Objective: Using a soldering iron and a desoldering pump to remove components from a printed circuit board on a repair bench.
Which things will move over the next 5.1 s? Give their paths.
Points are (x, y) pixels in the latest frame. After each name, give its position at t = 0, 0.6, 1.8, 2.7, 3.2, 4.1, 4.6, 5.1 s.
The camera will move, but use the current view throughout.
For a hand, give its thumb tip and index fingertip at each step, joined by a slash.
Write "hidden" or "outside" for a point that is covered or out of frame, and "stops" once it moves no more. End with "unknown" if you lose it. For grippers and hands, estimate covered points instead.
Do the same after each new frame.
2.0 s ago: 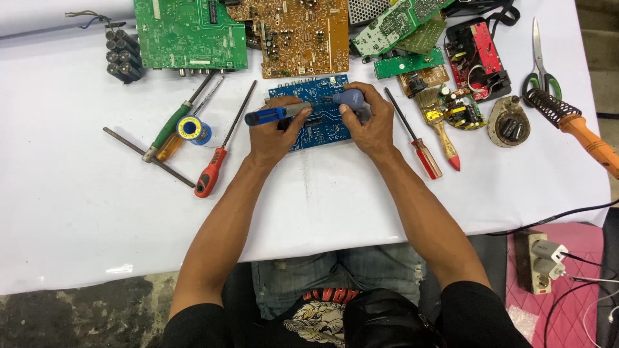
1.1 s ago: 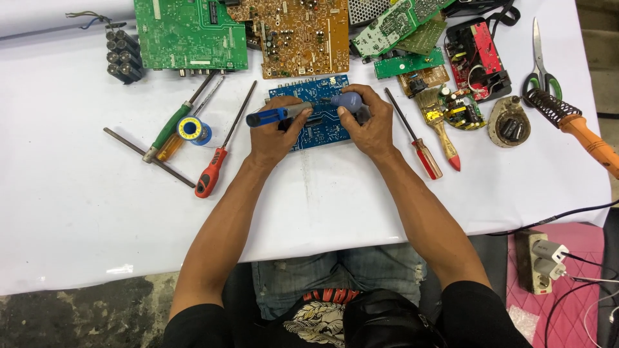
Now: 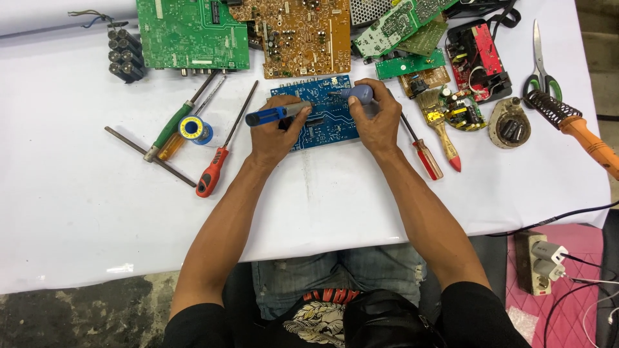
lavender-handled pointed tool: (359, 95) (361, 95) (359, 96) (349, 97) (345, 99) (337, 104) (346, 98) (354, 99)
left hand: (308, 107)/(300, 103) (307, 106)/(299, 101) (314, 111)/(308, 102) (305, 105)/(296, 97) (301, 101)/(293, 95) (299, 99)/(289, 94) (300, 100)/(293, 95) (306, 106)/(298, 102)
right hand: (351, 100)/(357, 85) (355, 99)/(360, 84) (353, 102)/(357, 86) (340, 104)/(348, 86) (336, 106)/(346, 86) (328, 115)/(336, 91) (337, 108)/(345, 86) (342, 108)/(350, 89)

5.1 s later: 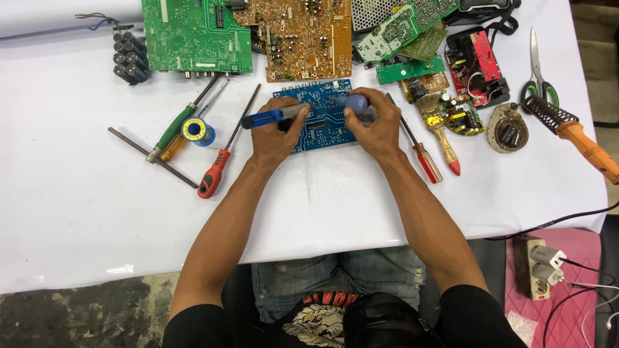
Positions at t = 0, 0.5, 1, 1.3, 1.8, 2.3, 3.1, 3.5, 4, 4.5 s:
blue and grey utility knife: (275, 115) (273, 114) (278, 118) (278, 119) (280, 119) (276, 119) (275, 116) (276, 117) (262, 113) (259, 117)
lavender-handled pointed tool: (355, 102) (345, 112) (369, 97) (355, 106) (365, 100) (356, 103) (351, 106) (349, 108) (337, 115) (329, 120)
left hand: (308, 108)/(301, 104) (306, 107)/(298, 102) (309, 110)/(303, 105) (310, 109)/(304, 104) (311, 111)/(305, 104) (308, 108)/(301, 102) (308, 108)/(300, 104) (307, 107)/(299, 104) (291, 104)/(287, 106) (290, 109)/(286, 112)
right hand: (343, 111)/(351, 93) (337, 119)/(341, 100) (361, 102)/(368, 85) (347, 111)/(354, 94) (357, 104)/(363, 88) (344, 108)/(352, 92) (342, 112)/(348, 94) (341, 113)/(346, 97) (329, 122)/(333, 103) (323, 128)/(325, 107)

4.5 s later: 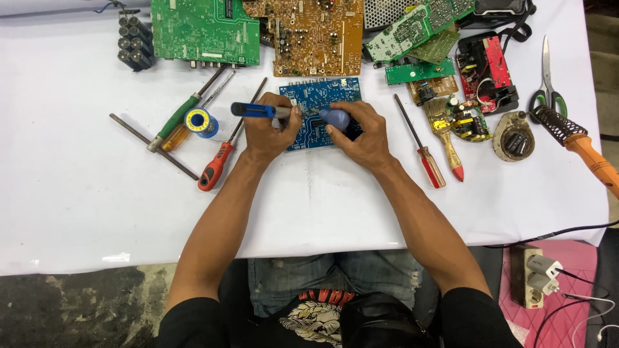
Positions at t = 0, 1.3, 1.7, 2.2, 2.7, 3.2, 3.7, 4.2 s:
blue and grey utility knife: (264, 111) (269, 113) (269, 113) (271, 112) (272, 113) (274, 115) stops
lavender-handled pointed tool: (336, 118) (339, 117) (342, 113) (339, 115) (342, 114) (346, 109) stops
right hand: (329, 126)/(333, 104) (331, 124)/(337, 104) (334, 119)/(340, 99) (332, 123)/(338, 103) (334, 122)/(340, 101) (339, 116)/(345, 97) stops

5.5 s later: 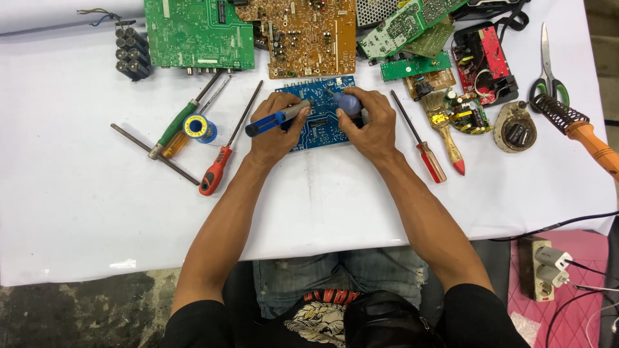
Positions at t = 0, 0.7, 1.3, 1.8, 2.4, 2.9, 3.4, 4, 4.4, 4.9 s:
lavender-handled pointed tool: (347, 103) (351, 104) (362, 101) (360, 103) (360, 108) (346, 112) (343, 109) (345, 112) (348, 111) (344, 105)
right hand: (339, 110)/(347, 91) (342, 110)/(350, 91) (354, 107)/(359, 88) (354, 107)/(357, 91) (351, 113)/(355, 96) (338, 120)/(342, 101) (335, 118)/(339, 96) (337, 119)/(340, 100) (339, 118)/(343, 98) (335, 113)/(342, 92)

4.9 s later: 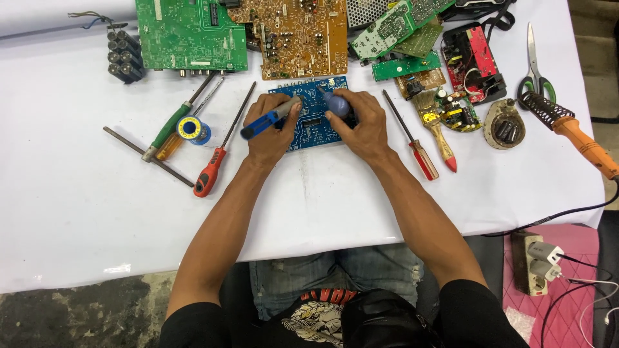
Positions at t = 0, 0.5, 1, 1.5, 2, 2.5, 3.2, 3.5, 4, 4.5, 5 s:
lavender-handled pointed tool: (337, 104) (332, 110) (344, 100) (335, 108) (342, 108) (349, 105) (342, 110) (342, 110) (351, 105) (351, 104) (360, 104)
left hand: (299, 103)/(291, 100) (305, 105)/(298, 99) (301, 103)/(294, 97) (301, 103)/(294, 98) (302, 105)/(294, 101) (302, 107)/(295, 103) (304, 108)/(296, 104) (303, 107)/(296, 104) (306, 109)/(300, 104) (310, 112)/(304, 107) (311, 113)/(304, 107)
right hand: (328, 113)/(334, 91) (324, 119)/(327, 96) (336, 108)/(343, 86) (326, 116)/(331, 93) (333, 114)/(338, 95) (342, 109)/(345, 92) (332, 113)/(338, 97) (330, 115)/(337, 96) (343, 109)/(348, 92) (342, 107)/(347, 92) (350, 106)/(354, 93)

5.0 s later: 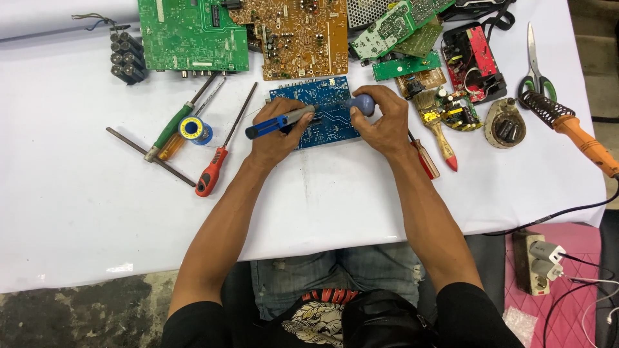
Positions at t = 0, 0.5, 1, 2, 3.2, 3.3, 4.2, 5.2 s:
blue and grey utility knife: (280, 121) (279, 122) (270, 117) (263, 139) stops
lavender-handled pointed tool: (362, 103) (360, 104) (363, 101) (337, 102) (328, 118) (325, 119) (319, 120) (322, 124)
left hand: (313, 112)/(306, 107) (311, 111)/(305, 105) (303, 106)/(296, 101) (288, 118)/(281, 116) stops
right hand: (351, 105)/(356, 92) (351, 105)/(355, 92) (355, 103)/(358, 90) (328, 108)/(333, 89) (316, 126)/(321, 105) (315, 125)/(319, 106) (310, 126)/(314, 105) (309, 128)/(315, 110)

